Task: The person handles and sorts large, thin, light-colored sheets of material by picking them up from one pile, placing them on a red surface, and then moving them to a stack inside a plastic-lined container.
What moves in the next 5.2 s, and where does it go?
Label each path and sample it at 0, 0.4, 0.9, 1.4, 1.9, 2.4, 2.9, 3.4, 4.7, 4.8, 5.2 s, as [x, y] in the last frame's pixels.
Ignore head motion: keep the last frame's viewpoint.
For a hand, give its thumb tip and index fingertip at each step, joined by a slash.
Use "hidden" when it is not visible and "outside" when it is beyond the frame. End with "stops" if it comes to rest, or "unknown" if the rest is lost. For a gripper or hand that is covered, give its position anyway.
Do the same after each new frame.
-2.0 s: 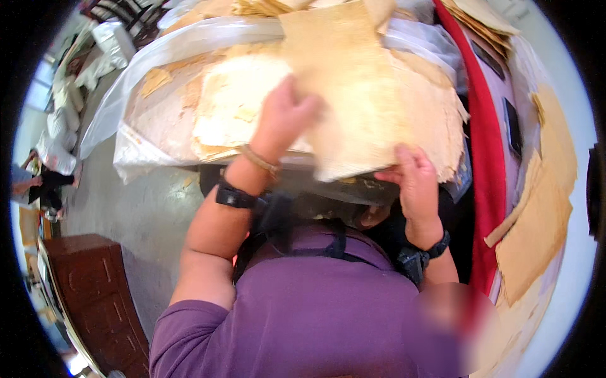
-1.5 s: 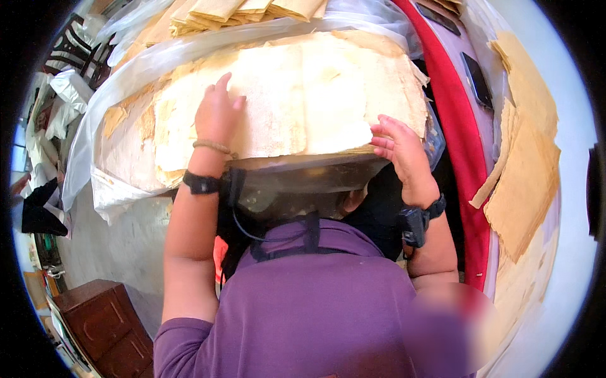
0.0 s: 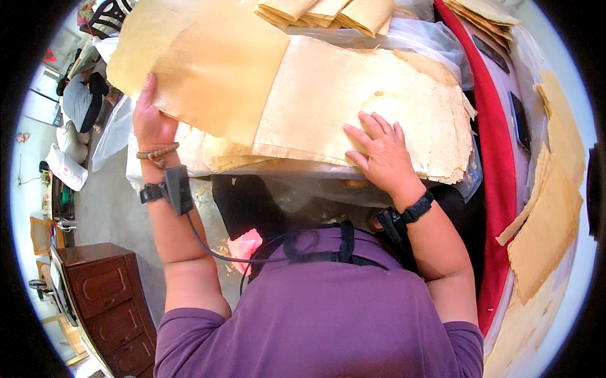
pale yellow thin sheet: [270, 90] [245, 88] [297, 51] [327, 117] [329, 115] [299, 112] [304, 112] [308, 113] [294, 112] [296, 112] [314, 119]
left hand: [148, 76]/[158, 62] [88, 85]/[96, 72] [305, 83]/[309, 72] [334, 159]/[323, 122] [348, 170]/[346, 139] [273, 134]/[261, 116] [256, 126]/[234, 123] [261, 130]/[248, 120] [233, 136]/[220, 141] [233, 135]/[221, 141] [288, 174]/[290, 178]
right hand: [350, 152]/[349, 126] [349, 152]/[347, 127] [374, 144]/[368, 131] [413, 147]/[409, 138] [418, 146]/[415, 135] [374, 153]/[361, 124] [366, 120]/[377, 104] [361, 112]/[366, 86] [350, 139]/[348, 116] [351, 139]/[349, 116] [346, 163]/[337, 136]

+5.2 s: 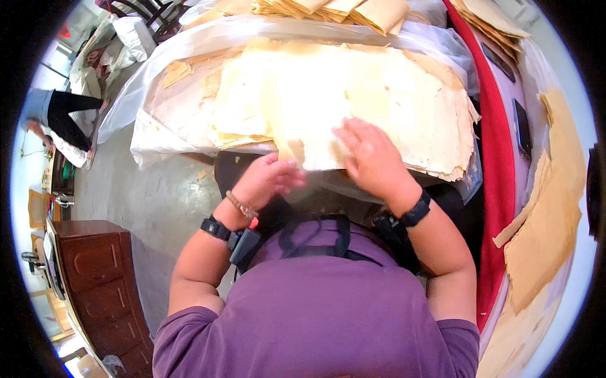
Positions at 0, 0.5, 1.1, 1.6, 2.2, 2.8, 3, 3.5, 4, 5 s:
pale yellow thin sheet: [322, 106] [334, 116] [367, 120] [385, 118] [383, 119] [390, 112] [397, 118] [389, 110] [379, 103] outside
left hand: [291, 156]/[293, 161] [320, 186]/[323, 194] [284, 141]/[302, 126] [327, 132]/[334, 128] [335, 122]/[330, 104] [345, 135]/[366, 114] [339, 120]/[342, 118] [335, 90]/[329, 86] [389, 143]/[391, 106] [358, 15]/[347, 3]
right hand: [350, 151]/[343, 124] [339, 183]/[328, 160] [401, 166]/[387, 156] [420, 155]/[418, 151] [391, 163]/[392, 139] [422, 155]/[417, 139] [432, 144]/[431, 137] [425, 108]/[431, 111] [399, 108]/[409, 88] unknown

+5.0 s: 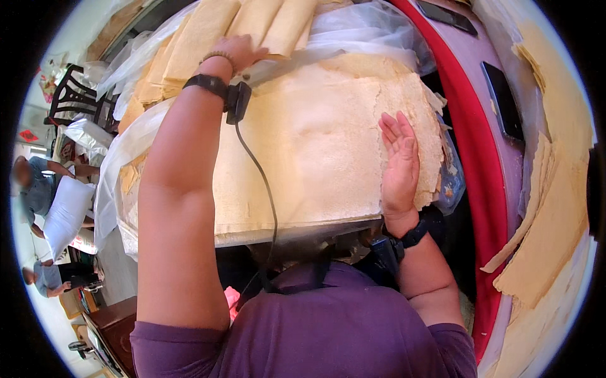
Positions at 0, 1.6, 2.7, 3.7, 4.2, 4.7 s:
pale yellow thin sheet: [298, 151] [226, 152] hidden [276, 144] [255, 174] [296, 148]
left hand: [257, 41]/[242, 32] [96, 155]/[100, 139] unknown

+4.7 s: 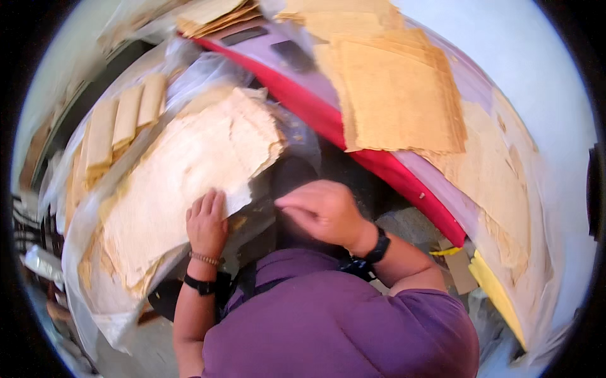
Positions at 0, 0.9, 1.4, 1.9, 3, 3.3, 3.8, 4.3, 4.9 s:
golden tan thin sheet: [398, 94] [398, 94] [398, 94] [398, 94] [410, 107] [416, 96] [414, 72] [359, 44] [178, 193]
left hand: [218, 212]/[219, 189] [213, 212]/[217, 189] [211, 214]/[216, 189] [231, 207]/[237, 179] [363, 142]/[370, 110] [362, 139]/[369, 95] [355, 130]/[350, 86] [300, 110]/[301, 93] [138, 230]/[139, 221]
right hand: [291, 207]/[286, 199] [439, 146]/[439, 136] [448, 134]/[445, 128] [456, 116]/[452, 123] [468, 120]/[471, 119] [486, 103]/[487, 102] [500, 87]/[500, 79] unknown

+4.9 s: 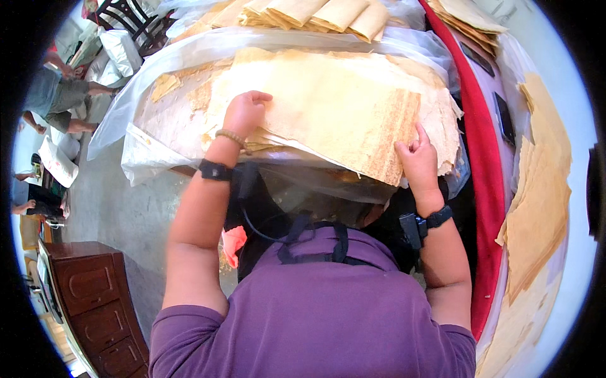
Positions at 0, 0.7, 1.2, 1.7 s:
golden tan thin sheet: [336, 113] [316, 101] stops
left hand: [261, 103]/[269, 98] [243, 98]/[243, 95] [248, 98]/[235, 105] [259, 97]/[252, 97]
right hand: [400, 146]/[417, 125] [330, 129]/[335, 107] stops

